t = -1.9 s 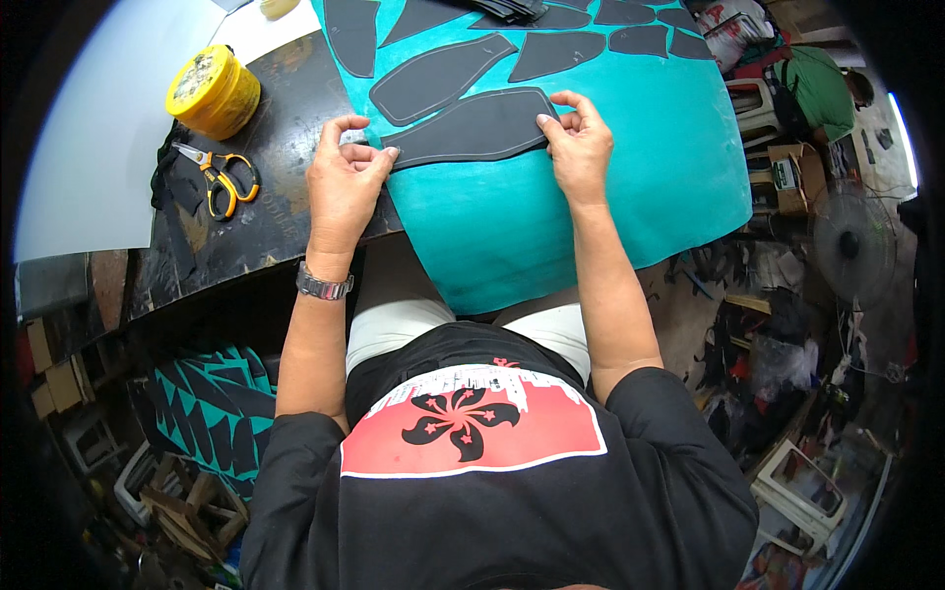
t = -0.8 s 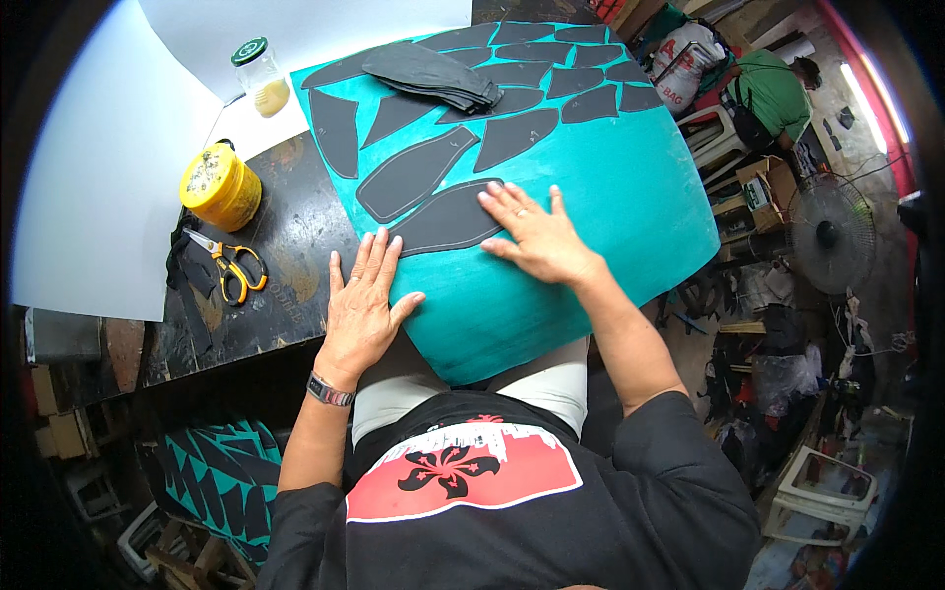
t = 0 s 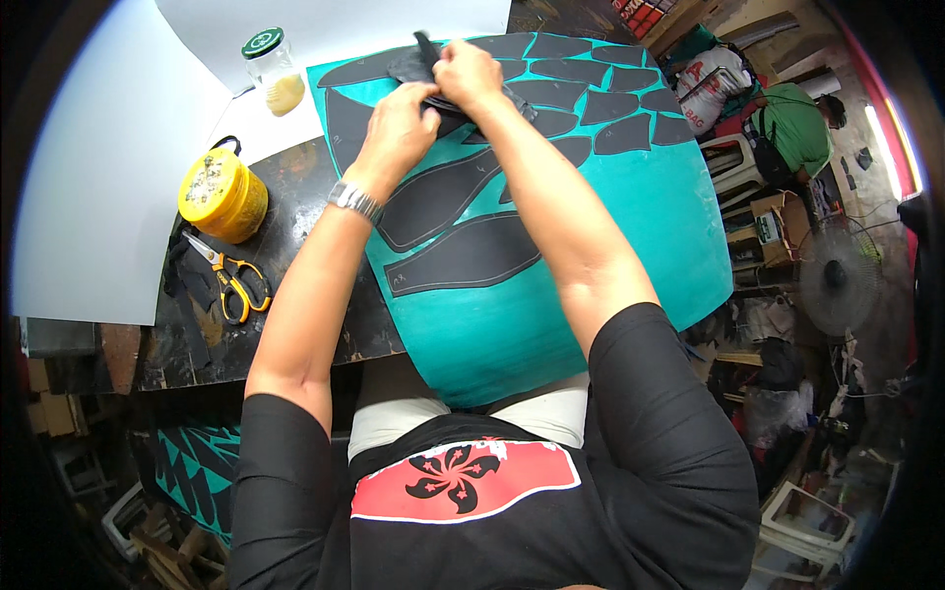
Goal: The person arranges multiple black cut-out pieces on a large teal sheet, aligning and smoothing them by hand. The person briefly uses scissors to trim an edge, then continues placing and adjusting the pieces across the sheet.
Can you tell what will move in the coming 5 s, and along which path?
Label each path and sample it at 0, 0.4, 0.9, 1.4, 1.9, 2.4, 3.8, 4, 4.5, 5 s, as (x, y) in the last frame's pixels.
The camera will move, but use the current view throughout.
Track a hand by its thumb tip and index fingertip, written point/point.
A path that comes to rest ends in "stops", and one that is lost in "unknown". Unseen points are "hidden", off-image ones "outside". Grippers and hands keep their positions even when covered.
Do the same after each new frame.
black stitched cut-out piece: (425, 56) (592, 132) (500, 359) (477, 320) (477, 322) (479, 325) (473, 330) (476, 318) stops
stack of black cut-out pieces: (450, 91) (469, 97) (469, 97) (469, 97) (469, 97) (469, 97) (469, 97) (469, 97) (446, 90) (454, 85)
left hand: (433, 110)/(436, 89) (458, 109)/(450, 96) (438, 334)/(438, 334) (415, 326)/(398, 298) (422, 330)/(395, 290) (425, 335)/(401, 297) (360, 191)/(318, 177) (378, 164)/(360, 154) (369, 119)/(362, 110) (374, 123)/(365, 102)
right hand: (444, 62)/(447, 57) (647, 96)/(646, 88) (475, 314)/(473, 306) (533, 293)/(527, 266) (533, 289)/(534, 254) (534, 288)/(534, 253) (523, 312)/(533, 264) (511, 189)/(527, 141) (457, 114)/(498, 87) (454, 117)/(496, 80)

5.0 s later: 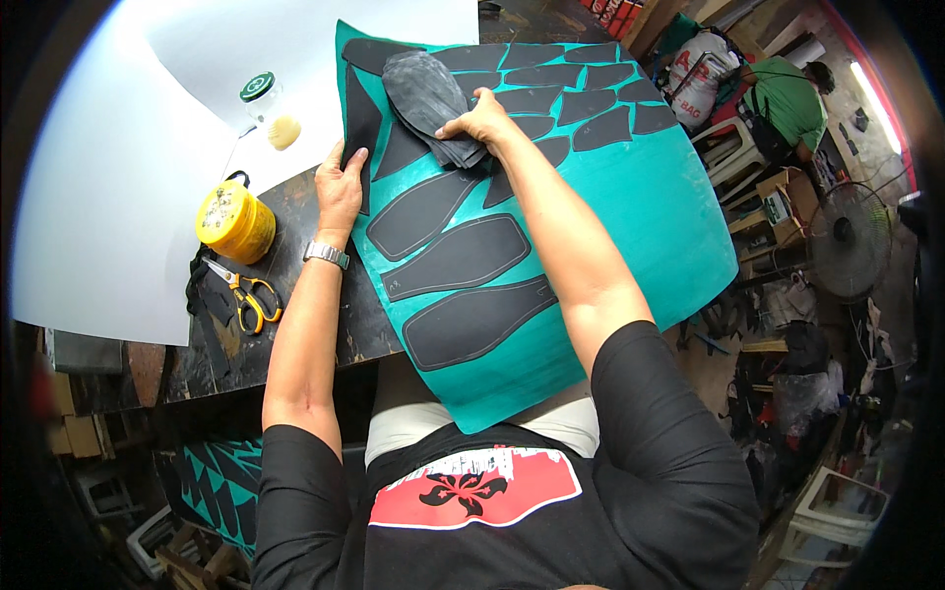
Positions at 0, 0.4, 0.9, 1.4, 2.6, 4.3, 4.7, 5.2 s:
large teal sheet: (534, 221) (533, 207) (504, 194) (506, 184) stops
black stitched cut-out piece: hidden hidden hidden hidden hidden (506, 99) (502, 88) (646, 132)
stack of black cut-out pieces: (433, 106) (561, 133) (527, 107) (544, 109) (492, 113) (476, 112) (475, 106) (499, 124)
left hand: (364, 149)/(354, 131) (329, 87)/(336, 52) (335, 29)/(318, 24) (460, 276)/(453, 224) (504, 119)/(490, 84) (500, 137)/(509, 104) (505, 130)/(504, 109) (499, 129)/(486, 85)
right hand: (437, 135)/(475, 97) (553, 171)/(573, 136) (509, 125)/(556, 97) (543, 94)/(552, 88) (499, 107)/(500, 102) (507, 105)/(508, 104) (504, 106)/(501, 109) (671, 111)/(672, 102)

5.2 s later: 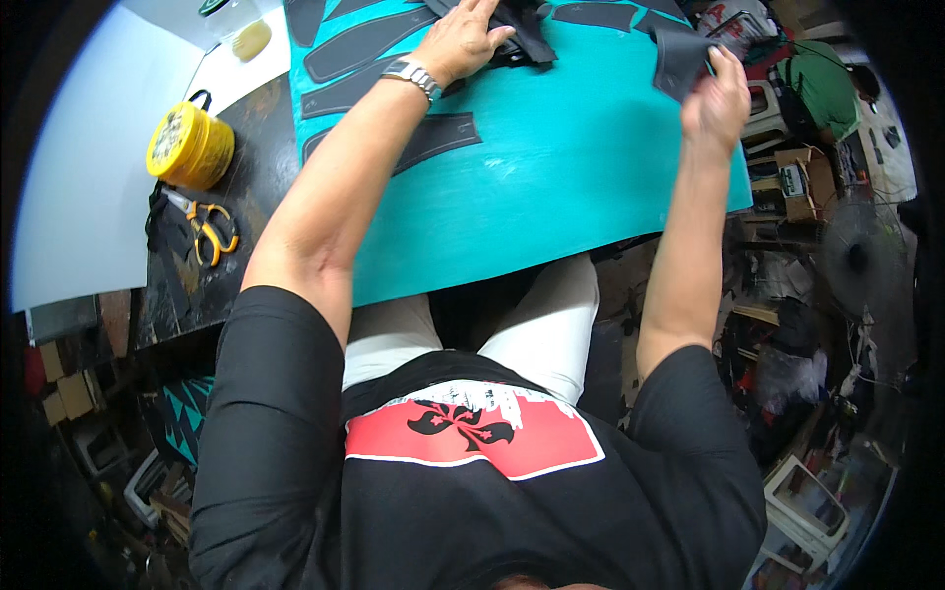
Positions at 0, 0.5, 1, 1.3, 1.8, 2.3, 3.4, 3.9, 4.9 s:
black stitched cut-out piece: (685, 62) (386, 250) (400, 231) (396, 217) (396, 216) (396, 217) (433, 215) stops
stack of black cut-out pieces: (505, 27) (507, 49) (507, 49) (507, 49) (507, 49) (507, 49) (479, 4) outside outside
left hand: (505, 32)/outside (389, 240)/(400, 175) (347, 232)/(333, 191) (342, 218)/(319, 180) (342, 219)/(320, 182) (343, 222)/(321, 182) (431, 179)/(415, 119) (417, 210)/(404, 147) (407, 208)/(389, 147)
right hand: (716, 48)/(717, 39) (466, 197)/(454, 167) (485, 175)/(507, 120) (482, 164)/(499, 109) (478, 167)/(491, 113) (474, 172)/(491, 116) (483, 70)/(470, 8) (550, 17)/outside outside

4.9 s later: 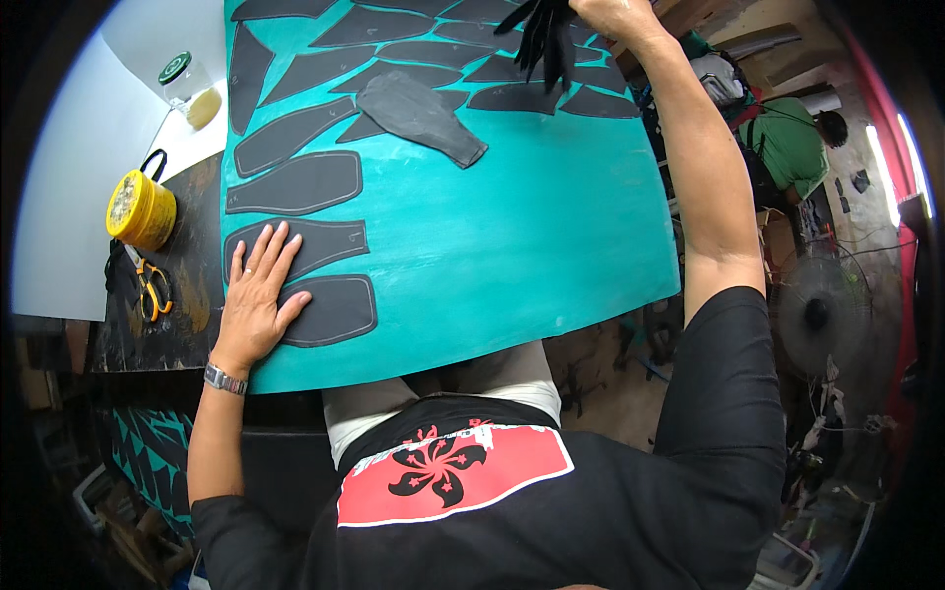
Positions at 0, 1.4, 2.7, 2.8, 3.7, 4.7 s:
stack of black cut-out pieces: (543, 37) (561, 94) (561, 94) (561, 94) (535, 84) (538, 83)
black stitched cut-out piece: (418, 115) (440, 98) (507, 116) (506, 119) (509, 54) hidden
left hand: (308, 295)/(296, 236) (312, 312)/(298, 257) (499, 129)/(499, 108) (496, 130)/(496, 109) (466, 128)/(462, 111) (502, 145)/(495, 113)
right hand: outside (472, 122)/(460, 78) (535, 117)/(530, 105) (536, 125)/(526, 122) (559, 83)/(558, 67) (573, 110)/(564, 74)

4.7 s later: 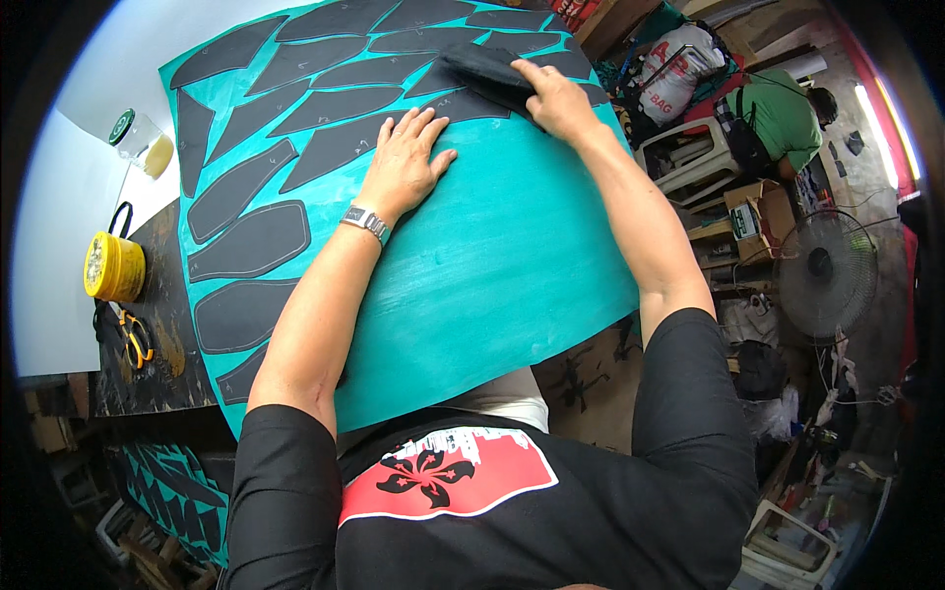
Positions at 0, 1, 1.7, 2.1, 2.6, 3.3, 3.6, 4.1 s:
stack of black cut-out pieces: (492, 77) (422, 75) (415, 70) (414, 79) (422, 81) (424, 91) stops
black stitched cut-out piece: hidden hidden (411, 57) (400, 78) (419, 70) (412, 87) (381, 85) (373, 188)
left hand: (453, 151)/(443, 117) (443, 143)/(430, 137) (443, 110)/(442, 98) (397, 94)/(382, 62) (390, 90)/(381, 64) (361, 79)/(373, 67) (318, 109)/(317, 102) (321, 192)/(318, 186)
right hand: (531, 100)/(516, 63) (446, 64)/(453, 42) (441, 85)/(442, 57) (428, 97)/(426, 80) (450, 88)/(455, 58) (453, 106)/(452, 75) (449, 108)/(434, 70) (433, 158)/(438, 129)

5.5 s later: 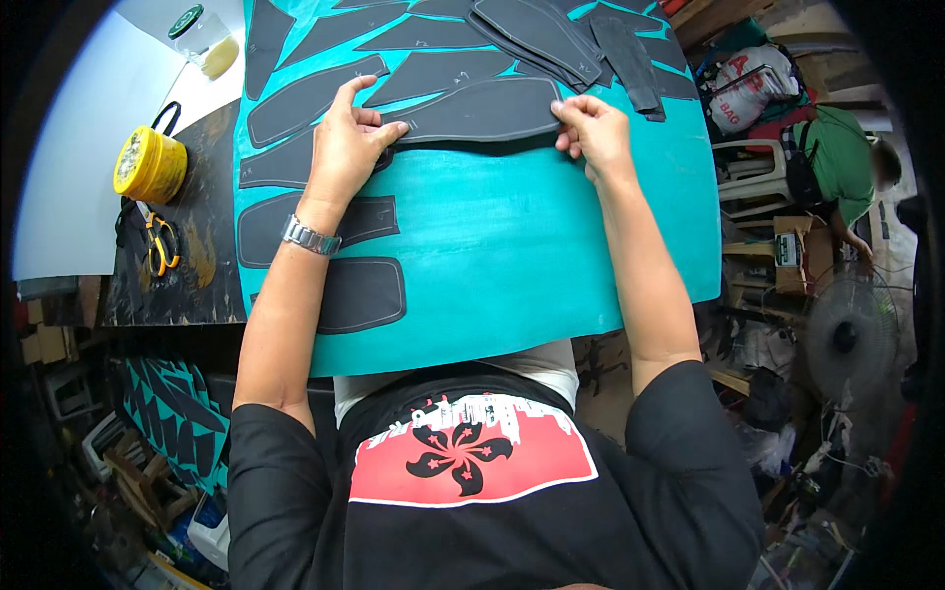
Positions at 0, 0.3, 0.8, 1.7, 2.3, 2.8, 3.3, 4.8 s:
stack of black cut-out pieces: (537, 38) (537, 38) (537, 38) (537, 38) (537, 38) (537, 38) (537, 38) (527, 22)
black stitched cut-out piece: (475, 112) (476, 109) (479, 103) (480, 106) (488, 106) (476, 105) (510, 102) (510, 102)
left hand: (403, 129)/(377, 82) (406, 119)/(371, 61) (405, 106)/(370, 55) (404, 110)/(382, 72) (458, 185)/(450, 120) (446, 178)/(440, 119) (518, 129)/(515, 102) (548, 116)/(553, 97)
right hand: (547, 110)/(554, 107) (563, 108)/(567, 96) (558, 103)/(560, 92) (558, 108)/(560, 95) (563, 108)/(570, 86) (494, 132)/(508, 83) (587, 70)/(598, 44) (561, 54)/(568, 43)

